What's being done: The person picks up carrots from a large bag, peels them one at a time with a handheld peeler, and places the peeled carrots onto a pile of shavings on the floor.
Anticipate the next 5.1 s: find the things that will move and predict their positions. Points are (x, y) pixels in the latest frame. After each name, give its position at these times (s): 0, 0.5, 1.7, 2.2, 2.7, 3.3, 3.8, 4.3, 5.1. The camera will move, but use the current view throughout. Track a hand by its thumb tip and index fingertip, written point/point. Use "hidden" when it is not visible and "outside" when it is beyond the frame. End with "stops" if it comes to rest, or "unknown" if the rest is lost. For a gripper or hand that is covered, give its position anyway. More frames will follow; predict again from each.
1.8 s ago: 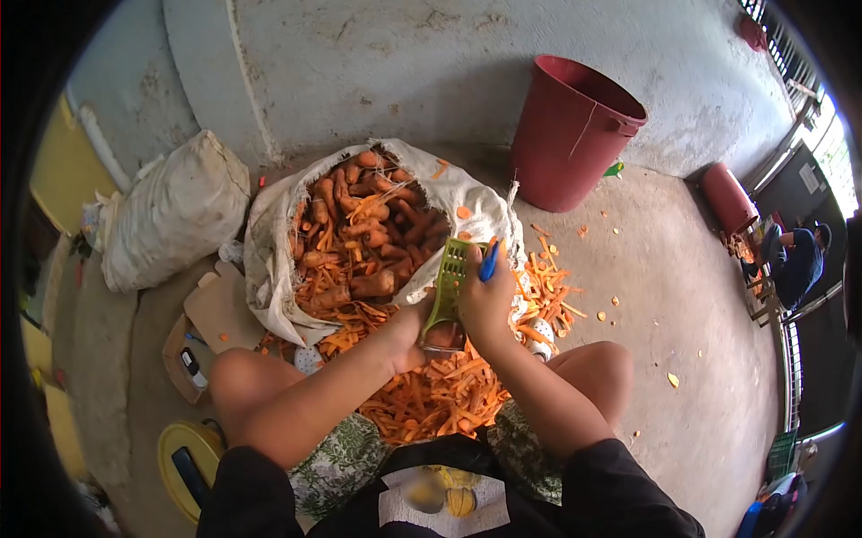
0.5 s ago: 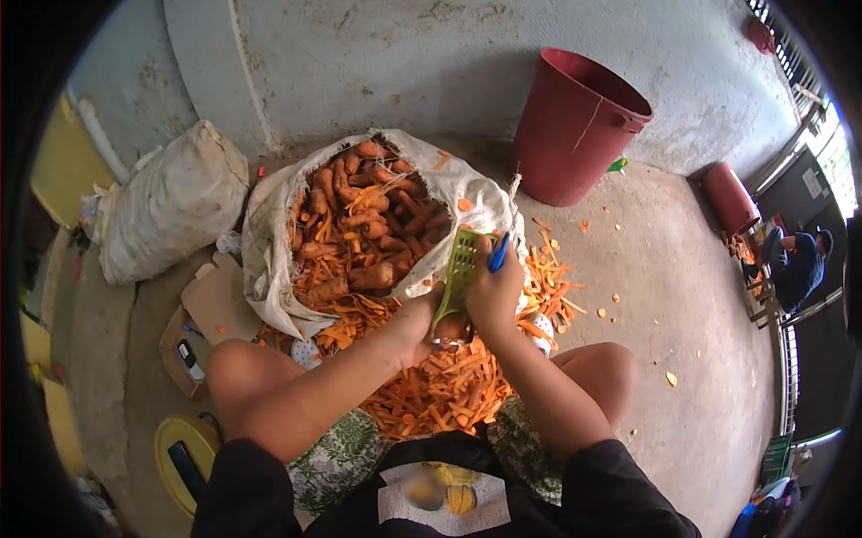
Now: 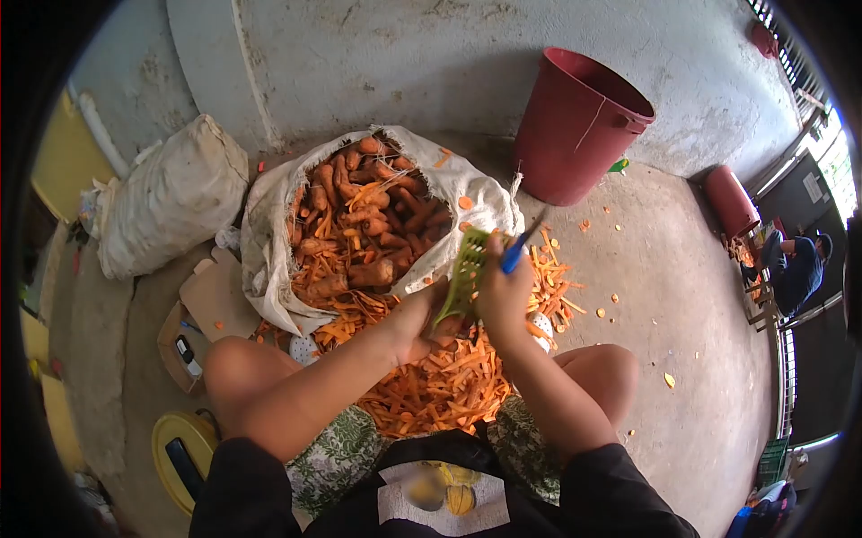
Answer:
green peeler with grater: (465, 276) (507, 241) (456, 273) (483, 250) (471, 260) (507, 237) (439, 278) (523, 230) (479, 304)
blue-handled knife: (520, 243) (563, 220) (516, 239) (530, 233) (532, 230) (548, 220) (494, 242) (571, 210) (477, 266)
thick carrot: (448, 324) (450, 318) (438, 322) (445, 326) (429, 310) (448, 347) (430, 323) stops
left hand: (449, 284)/(471, 296) (449, 284)/(471, 299) (438, 277)/(460, 285) (447, 290)/(468, 305) (427, 277)/(451, 288) (459, 313)/(476, 337) (425, 280)/(447, 292) (436, 284)/(456, 316) (452, 340)/(456, 321)
right hand: (493, 237)/(484, 252) (537, 212)/(523, 226) (480, 240)/(474, 250) (511, 228)/(503, 240) (499, 223)/(488, 232) (532, 216)/(526, 225) (463, 238)/(460, 252) (548, 210)/(538, 224) (482, 279)/(482, 277)

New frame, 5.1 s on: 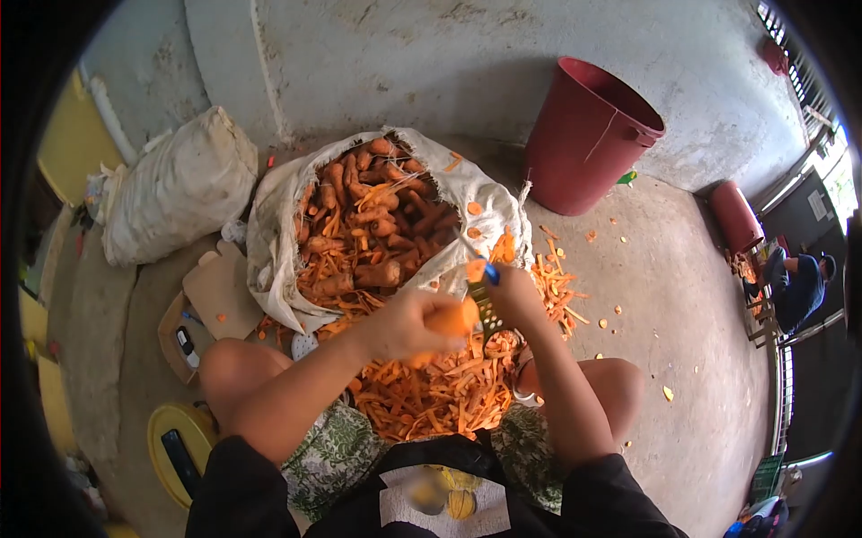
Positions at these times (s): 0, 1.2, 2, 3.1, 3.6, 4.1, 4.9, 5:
green peeler with grater: (488, 309) (474, 336) (479, 327) (581, 242) (570, 244) (588, 251) (577, 244) (568, 239)
blue-handled knife: (488, 272) (461, 285) (502, 263) (618, 223) (579, 220) (601, 237) (588, 225) (583, 218)
thick carrot: (447, 323) (436, 270) (445, 305) hidden hidden hidden hidden hidden
left hand: (464, 345)/(468, 325) (435, 286)/(430, 268) (423, 317)/(430, 293) (400, 304)/(393, 292) (400, 252)/(397, 250) (435, 251)/(433, 242) (429, 208)/(425, 203) (429, 191)/(425, 191)
right hand: (492, 285)/(492, 283) (473, 303)/(481, 304) (473, 288)/(462, 293) (594, 218)/(583, 214) (577, 228)/(578, 219) (594, 245)/(594, 231) (583, 232)/(585, 222) (574, 220)/(577, 216)

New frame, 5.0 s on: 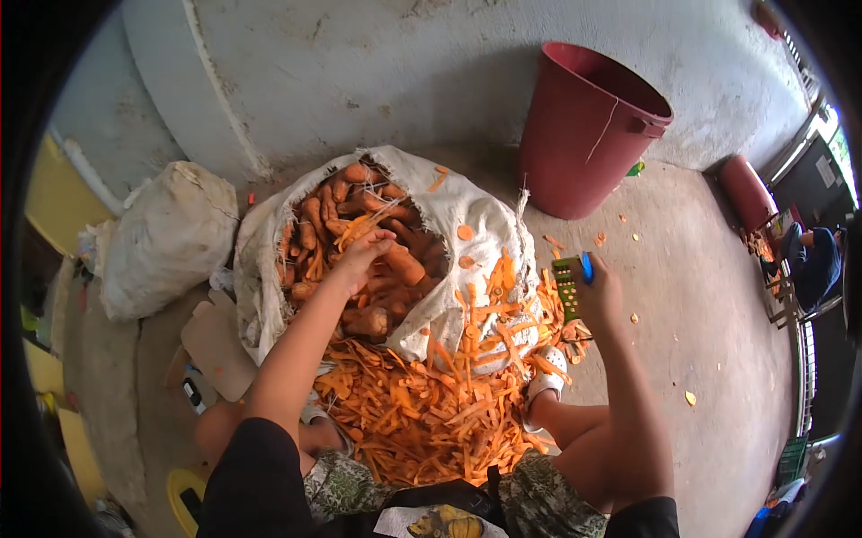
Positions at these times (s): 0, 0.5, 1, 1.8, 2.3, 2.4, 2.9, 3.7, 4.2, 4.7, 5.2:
green peeler with grater: (568, 292) (468, 314) (419, 387) (406, 383) (404, 390) (406, 388) (412, 382) (406, 391) (425, 369) (483, 308) (438, 343)
blue-handled knife: (586, 264) (524, 264) (466, 336) (451, 334) (451, 343) (447, 339) (470, 329) (449, 342) (480, 321) (542, 275) (483, 309)
medium carrot: (400, 261) (433, 350) (419, 429) (410, 426) (407, 431) (411, 429) (406, 427) (410, 429) (412, 426) (422, 427) (423, 424)
left hand: (395, 243)/(393, 240) (430, 315)/(454, 322) (409, 384)/(435, 384) (404, 382)/(428, 392) (400, 387)/(426, 396) (404, 384)/(428, 392) (395, 383)/(423, 391) (397, 384)/(425, 392) (398, 382)/(427, 392) (409, 393)/(440, 404) (423, 393)/(444, 402)
right hand: (575, 268)/(579, 260) (492, 267)/(483, 283) (439, 344)/(443, 358) (424, 340)/(428, 353) (420, 347)/(427, 358) (418, 347)/(428, 357) (434, 337)/(425, 350) (420, 349)/(424, 356) (442, 328)/(441, 343) (511, 272)/(499, 284) (460, 309)/(463, 315)

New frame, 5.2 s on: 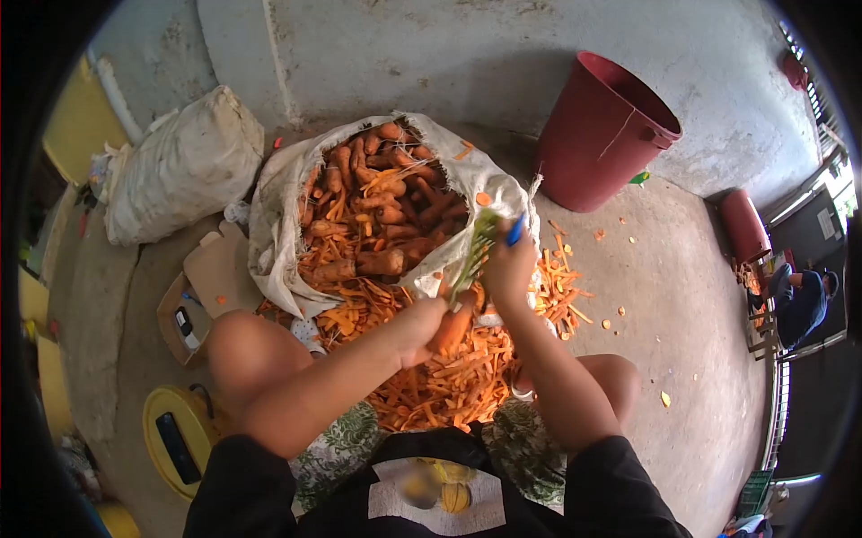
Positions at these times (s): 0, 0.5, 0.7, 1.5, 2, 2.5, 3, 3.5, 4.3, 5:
green peeler with grater: (477, 252) (453, 280) (499, 244) (499, 245) (520, 235) (458, 275) (460, 277) (509, 237) (468, 321) (456, 308)
blue-handled knife: (519, 226) (498, 244) (545, 224) (550, 220) (569, 218) (509, 237) (509, 237) (552, 209) (450, 271) (468, 236)
medium carrot: (453, 324) (444, 324) (463, 326) (451, 316) (473, 336) (447, 319) (450, 319) (459, 320) (420, 269) (434, 265)
left hand: (458, 293)/(474, 306) (444, 277)/(463, 288) (465, 297)/(481, 319) (451, 283)/(470, 298) (473, 301)/(489, 314) (440, 284)/(462, 289) (441, 284)/(462, 290) (458, 288)/(474, 305) (437, 280)/(432, 269) (435, 282)/(429, 252)
right hand: (502, 222)/(500, 231) (477, 242)/(476, 255) (525, 219)/(516, 226) (524, 216)/(512, 233) (549, 209)/(538, 226) (483, 234)/(475, 254) (483, 237)/(480, 262) (534, 206)/(523, 224) (458, 288)/(465, 288) (449, 265)/(439, 264)

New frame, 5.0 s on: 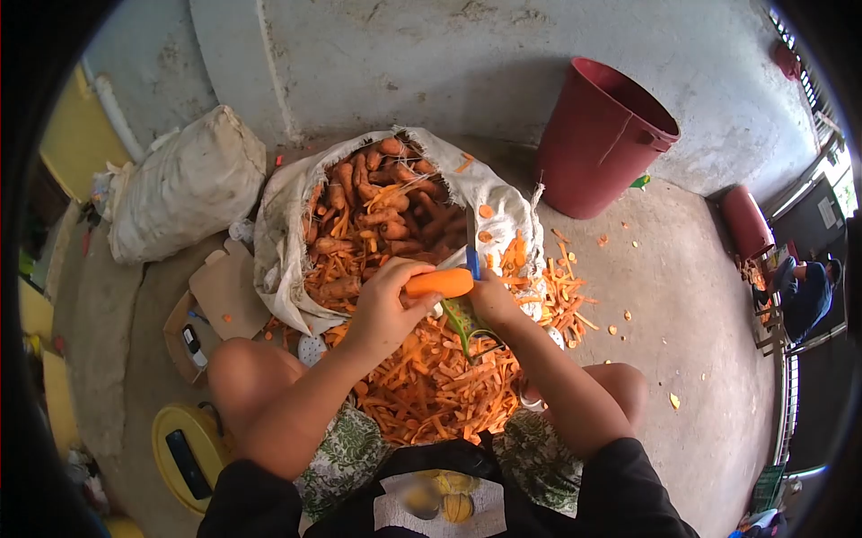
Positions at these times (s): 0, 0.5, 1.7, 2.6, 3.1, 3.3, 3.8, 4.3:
green peeler with grater: (462, 323) (466, 334) (463, 349) (618, 261) (574, 260) (567, 268) stops
blue-handled knife: (471, 252) (448, 288) (464, 285) (643, 250) (585, 234) (573, 243) (573, 248) (568, 248)
medium carrot: (439, 282) (421, 282) (423, 328) hidden hidden hidden hidden hidden
left hand: (441, 299)/(433, 270) (435, 300)/(417, 275) (426, 340)/(418, 297) (415, 325)/(409, 298) (404, 272)/(397, 267) (393, 289)/(383, 269) (470, 301)/(456, 285) (473, 310)/(465, 300)
right hand: (454, 281)/(444, 280) (458, 302)/(467, 299) (443, 313)/(440, 321) (628, 237)/(612, 233) (578, 234)/(581, 231) (570, 247)/(572, 241) (569, 252)/(573, 246) (563, 254)/(567, 249)

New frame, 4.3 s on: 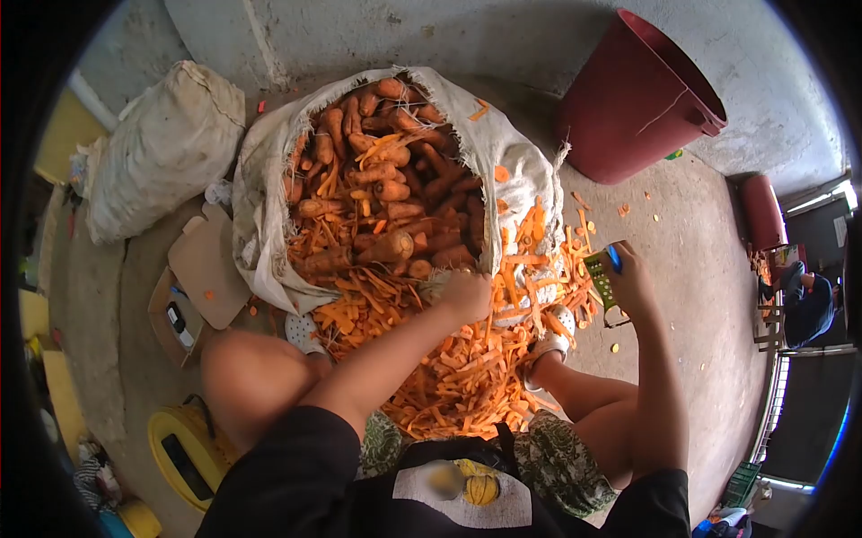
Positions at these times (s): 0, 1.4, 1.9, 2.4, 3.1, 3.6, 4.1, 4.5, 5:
green peeler with grater: (602, 282) (594, 280) (596, 282) (577, 268) (518, 331) (557, 307) (532, 360) (578, 296) (510, 367)
blue-handled knife: (612, 253) (602, 254) (606, 254) (617, 225) (604, 284) (624, 289) (622, 320) (639, 281) (594, 324)
long carrot: (387, 247) (387, 247) (398, 248) (428, 186) (466, 326) (486, 360) (472, 356) (487, 365) (465, 364)
left hand: (485, 304)/(476, 291) (461, 267)/(468, 252) (409, 255)/(400, 244) (414, 195)/(455, 203) (466, 354)/(500, 376) (489, 365)/(519, 390) (486, 357)/(509, 380) (494, 384)/(511, 411) (482, 361)/(512, 379)
right hand: (604, 260)/(609, 252) (595, 261)/(600, 254) (597, 263)/(601, 256) (596, 229)/(596, 240) (563, 290)/(542, 307) (610, 278)/(595, 287) (590, 314)/(564, 329) (627, 273)/(613, 276) (562, 323)/(548, 338)

